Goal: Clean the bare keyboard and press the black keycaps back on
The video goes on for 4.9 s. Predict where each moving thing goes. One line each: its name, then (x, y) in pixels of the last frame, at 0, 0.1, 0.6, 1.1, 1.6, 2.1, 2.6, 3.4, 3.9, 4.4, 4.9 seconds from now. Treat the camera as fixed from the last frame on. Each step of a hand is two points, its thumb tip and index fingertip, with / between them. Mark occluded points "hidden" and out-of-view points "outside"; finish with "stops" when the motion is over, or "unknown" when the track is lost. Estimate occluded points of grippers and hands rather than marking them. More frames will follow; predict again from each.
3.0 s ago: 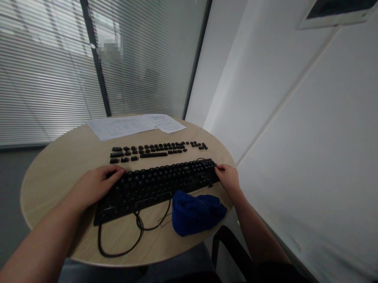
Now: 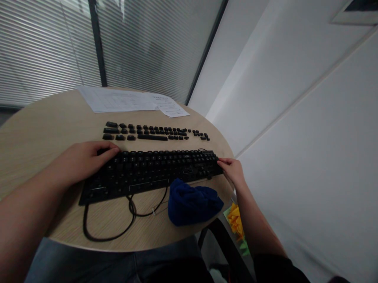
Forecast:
wide black keycap: (112, 124) (112, 124) (112, 124) (112, 124) (112, 124) (112, 124) (112, 124) (112, 124) (112, 124) (109, 125) (85, 183)
left hand: (119, 149)/(119, 152) (118, 149)/(118, 152) (119, 149)/(118, 152) (119, 149)/(119, 152) (118, 149)/(119, 152) (117, 150)/(119, 153) (119, 150)/(120, 151) (107, 143)/(111, 149) (109, 126)/(106, 121) (111, 125)/(108, 122) (80, 186)/(89, 186)
right hand: (218, 162)/(217, 160) (218, 162)/(217, 160) (218, 163)/(215, 161) (218, 163)/(216, 162) (219, 164)/(216, 164) (219, 162)/(217, 160) (219, 163)/(217, 163) (221, 166)/(216, 163) (219, 167)/(215, 164) (225, 166)/(223, 161) (222, 166)/(219, 163)

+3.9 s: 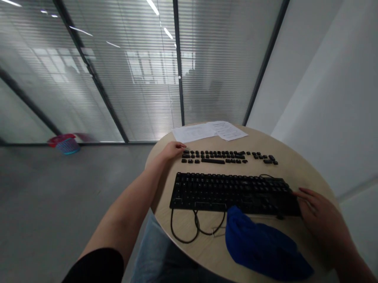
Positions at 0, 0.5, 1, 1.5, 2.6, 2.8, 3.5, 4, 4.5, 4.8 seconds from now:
wide black keycap: (186, 152) (187, 150) (177, 189) (178, 190) (175, 184) (175, 184) (177, 184) (181, 183) stops
small black keycap: (192, 153) (192, 153) (192, 153) (192, 153) (192, 153) (192, 153) (195, 154) (191, 174) stops
left hand: (186, 149)/(185, 146) (187, 149)/(186, 146) (174, 189)/(177, 190) (175, 192)/(181, 190) (173, 192)/(179, 191) (173, 192)/(179, 190) (174, 192)/(179, 190) (175, 192)/(180, 190) (176, 190)/(178, 188) (176, 189)/(177, 187)
right hand: (299, 199)/(292, 194) (311, 200)/(307, 192) (303, 199)/(297, 194) (301, 200)/(296, 195) (200, 149)/(197, 149) (196, 150)/(194, 150) (195, 154)/(194, 154) (193, 176)/(191, 175) stops

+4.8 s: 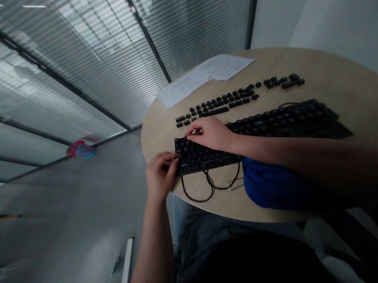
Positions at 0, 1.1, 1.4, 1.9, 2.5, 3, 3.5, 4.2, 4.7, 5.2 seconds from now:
small black keycap: (186, 138) (185, 153) (187, 155) (186, 155) (185, 157) (187, 159) stops
left hand: (176, 159)/(177, 157) (176, 161)/(180, 158) (177, 161)/(182, 161) (177, 162)/(182, 162) (165, 159)/(170, 154) stops
right hand: (189, 137)/(186, 138) (189, 155)/(186, 154) (189, 158)/(189, 160) (188, 159)/(189, 160) (188, 159)/(188, 161) (189, 159)/(190, 163) stops

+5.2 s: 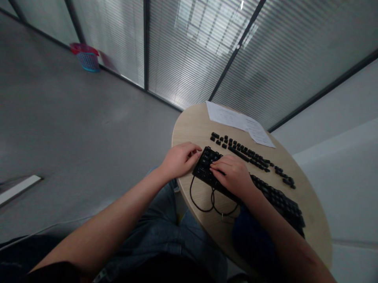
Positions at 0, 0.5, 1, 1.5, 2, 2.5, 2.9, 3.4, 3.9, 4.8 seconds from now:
small black keycap: (226, 137) (226, 137) (226, 137) (226, 137) (226, 137) (225, 135) (226, 145) (216, 167) (213, 168) hidden
left hand: (200, 154)/(201, 152) (199, 154)/(201, 153) (199, 154)/(201, 153) (203, 161)/(208, 160) (208, 170)/(211, 166) (207, 170)/(211, 166) (207, 170)/(211, 166) (207, 170)/(211, 156) (208, 173)/(213, 160) (211, 176)/(217, 161)
right hand: (212, 168)/(210, 170) (214, 166)/(214, 167) (213, 169)/(210, 171) (222, 163)/(217, 162) (233, 135)/(230, 133) (226, 136)/(225, 136) (226, 146)/(225, 146) (215, 169)/(215, 170) (215, 169)/(214, 171) (230, 139)/(230, 139)

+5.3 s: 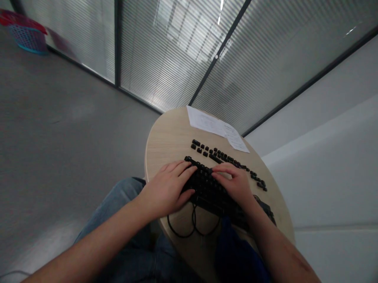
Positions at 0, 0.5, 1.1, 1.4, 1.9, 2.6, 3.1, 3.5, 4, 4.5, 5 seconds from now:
small black keycap: (211, 171) (202, 185) (201, 187) hidden hidden hidden hidden hidden hidden hidden hidden
small black keycap: (216, 149) (216, 149) (216, 149) (216, 149) (216, 149) (226, 161) (207, 185) (207, 187) (206, 188) hidden hidden
left hand: (192, 189)/(197, 169) (184, 170)/(185, 153) (185, 170)/(186, 156) (186, 172)/(187, 162) (185, 173)/(189, 167) (185, 173)/(189, 166) (186, 173)/(188, 165) (186, 173)/(188, 165) (186, 173)/(188, 165) (199, 191)/(202, 181) (208, 207)/(210, 187)
right hand: (213, 170)/(212, 169) (203, 187)/(201, 189) (203, 188)/(200, 188) (214, 177)/(210, 171) (219, 148)/(218, 147) (227, 163)/(224, 162) (212, 191)/(206, 193) (212, 192)/(206, 196) (211, 191)/(207, 195) (240, 169)/(236, 167) (223, 150)/(221, 149)

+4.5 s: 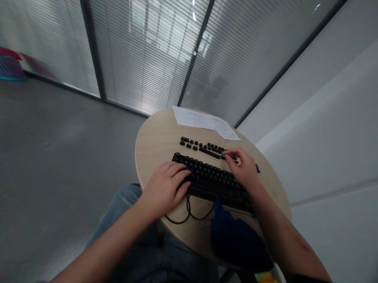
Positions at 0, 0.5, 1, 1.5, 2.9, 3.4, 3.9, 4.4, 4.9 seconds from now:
small black keycap: (209, 144) (209, 144) (210, 142) (207, 177) (203, 180) hidden hidden hidden hidden
small black keycap: (213, 145) (213, 145) (213, 145) (213, 145) (213, 145) (213, 145) (212, 143) (212, 144) (214, 163)
left hand: (188, 182)/(191, 173) (200, 196)/(200, 178) (198, 195)/(196, 185) (196, 191)/(194, 182) (190, 187)/(193, 172) (191, 187)/(194, 179) (191, 187)/(194, 176) stops
right hand: (225, 157)/(222, 156) (212, 143)/(211, 142) (211, 142)/(210, 141) (207, 181)/(205, 180) (202, 181)/(201, 181) (220, 147)/(217, 144) (213, 144)/(212, 143) (212, 145)/(211, 143) (216, 164)/(215, 164)

